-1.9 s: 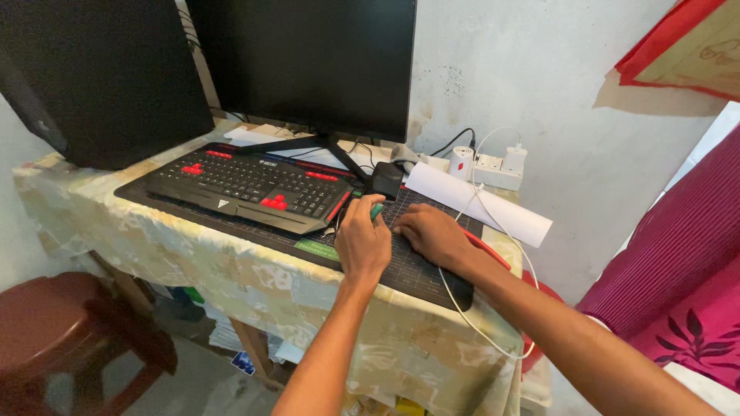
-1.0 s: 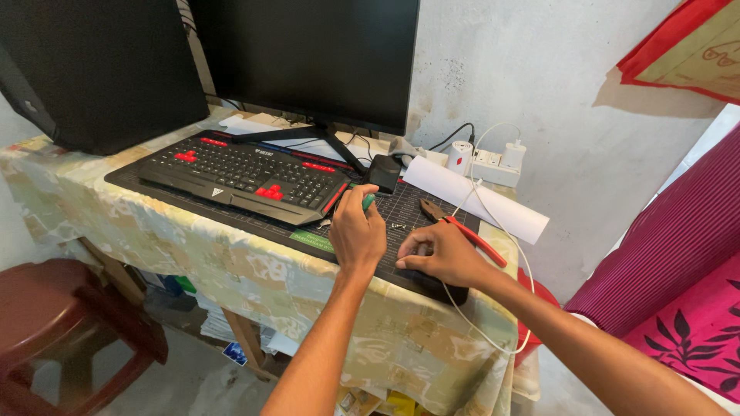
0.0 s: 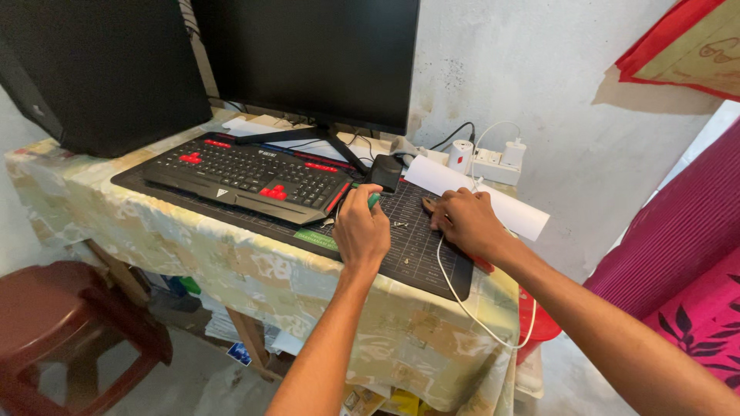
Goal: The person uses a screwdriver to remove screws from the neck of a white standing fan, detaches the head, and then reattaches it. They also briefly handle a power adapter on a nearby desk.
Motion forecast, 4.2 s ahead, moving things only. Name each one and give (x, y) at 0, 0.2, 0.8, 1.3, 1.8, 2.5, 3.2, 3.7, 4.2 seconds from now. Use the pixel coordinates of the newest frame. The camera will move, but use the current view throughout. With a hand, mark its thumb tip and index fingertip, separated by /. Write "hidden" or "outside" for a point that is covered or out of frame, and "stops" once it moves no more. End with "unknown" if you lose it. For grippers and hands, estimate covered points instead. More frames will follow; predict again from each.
green-handled screwdriver: (373, 200) (372, 199) (383, 203) (314, 315) outside outside outside hidden hidden
left hand: (375, 201)/(376, 189) (374, 201)/(375, 190) (383, 203)/(386, 187) (319, 299)/(296, 258) unknown
right hand: (439, 223)/(438, 228) (436, 233)/(435, 232) (445, 222)/(439, 208) (328, 323)/(316, 302) outside outside outside unknown

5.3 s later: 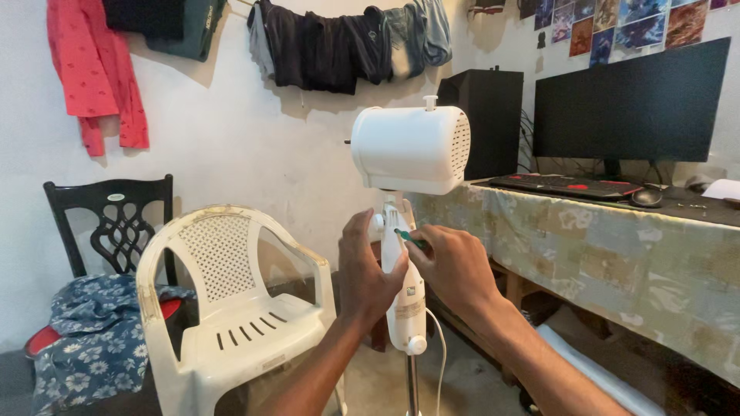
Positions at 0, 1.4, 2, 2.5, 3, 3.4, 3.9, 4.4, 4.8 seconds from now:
white standing fan: (400, 248) (413, 244) (413, 246) (412, 247) (414, 247) (418, 245) (413, 248) (408, 250) (399, 251)
left hand: (407, 256)/(378, 220) (405, 261)/(394, 196) (404, 262)/(394, 197) (403, 261)/(393, 195) (399, 259)/(400, 196) (398, 260)/(395, 202) (405, 247)/(417, 231) (406, 248)/(418, 227) (410, 248)/(410, 234)

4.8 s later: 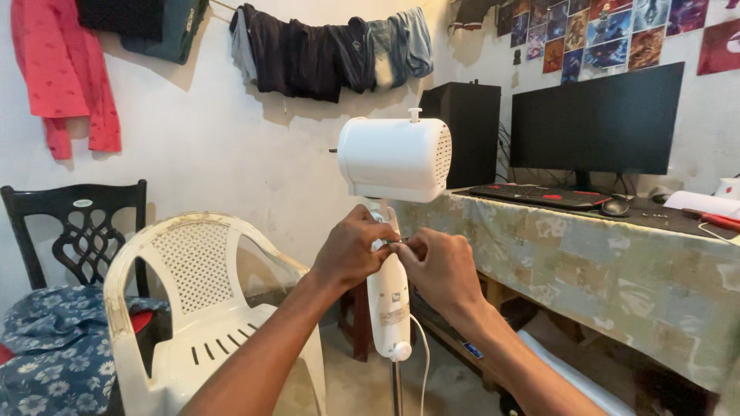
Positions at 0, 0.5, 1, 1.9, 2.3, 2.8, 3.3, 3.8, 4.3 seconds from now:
left hand: (395, 252)/(396, 238) (392, 249)/(400, 213) (391, 251)/(394, 220) (390, 257)/(399, 232) (392, 255)/(389, 239) (388, 250)/(389, 240) (388, 254)/(395, 237) stops
right hand: (394, 247)/(405, 246) (395, 263)/(393, 249) (391, 251)/(401, 244) (394, 253)/(397, 245) (387, 262)/(410, 257) (393, 256)/(391, 241) (391, 256)/(388, 244) (398, 258)/(394, 245) (399, 261)/(397, 248)

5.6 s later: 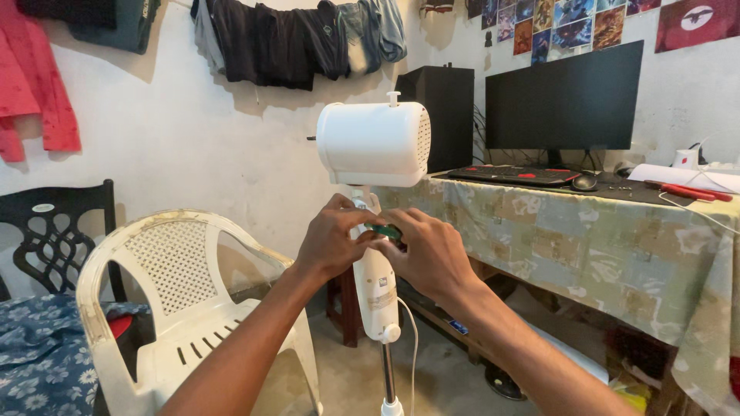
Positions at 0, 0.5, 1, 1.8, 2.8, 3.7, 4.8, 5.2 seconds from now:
green-handled screwdriver: (387, 231) (378, 226) (432, 271) (413, 276) (396, 274) (406, 275) (394, 272) (390, 271)
white standing fan: (371, 240) (372, 240) (363, 239) (360, 229) (367, 228) stops
left hand: (378, 238)/(381, 221) (382, 244)/(380, 205) (354, 272)/(322, 236) (386, 278)/(377, 263) (389, 281)/(386, 261) (404, 282)/(394, 271) (387, 275)/(392, 266) (382, 282)/(391, 261)
right hand: (379, 243)/(383, 222) (392, 244)/(385, 231) (449, 275)/(449, 267) (427, 283)/(429, 275) (398, 283)/(406, 277) (402, 279)/(419, 287) (397, 288)/(380, 273) (386, 282)/(397, 279)

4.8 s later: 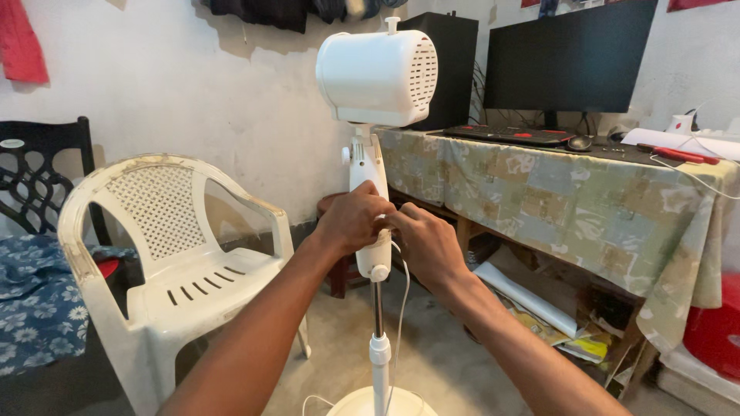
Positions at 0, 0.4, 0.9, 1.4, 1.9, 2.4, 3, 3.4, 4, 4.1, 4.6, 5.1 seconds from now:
green-handled screwdriver: (395, 222) (391, 221) (394, 227) (397, 233) (397, 220) (398, 217) (400, 228) (408, 228) (414, 218) (413, 216) (401, 216) (395, 221)
left hand: (387, 227)/(392, 218) (382, 232)/(391, 213) (390, 237)/(399, 213) (387, 225)/(391, 221) (389, 229)/(395, 208) (391, 231)/(397, 209) (395, 233)/(396, 221) (379, 229)/(373, 189) (359, 187)/(363, 200) (359, 186)/(362, 199) (360, 185)/(363, 200) (364, 187)/(371, 205)
right hand: (397, 237)/(382, 222) (386, 232)/(397, 229) (393, 238)/(397, 232) (390, 248)/(398, 224) (403, 225)/(412, 225) (399, 223)/(410, 224) (395, 242)/(400, 223) (406, 233)/(417, 226) (425, 221)/(431, 228) (425, 219)/(430, 227) (402, 222)/(412, 226) (395, 232)/(406, 230)

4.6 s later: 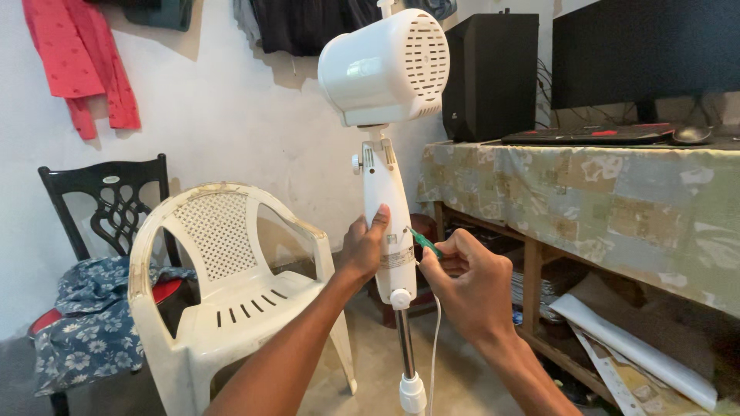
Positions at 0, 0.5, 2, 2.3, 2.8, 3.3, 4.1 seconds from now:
green-handled screwdriver: (424, 242) (418, 248) hidden (411, 249) hidden hidden hidden
left hand: (384, 205)/(392, 222) (388, 207)/(400, 228) (406, 256)/(413, 248) (408, 255)/(409, 243) (413, 255)/(414, 247) (402, 264)/(420, 251) (405, 256)/(418, 247)
right hand: (425, 249)/(439, 254) (417, 262)/(432, 260) (400, 255)/(419, 260) (409, 260)/(423, 259) (405, 259)/(426, 263) (403, 267)/(410, 252) (411, 264)/(416, 249)

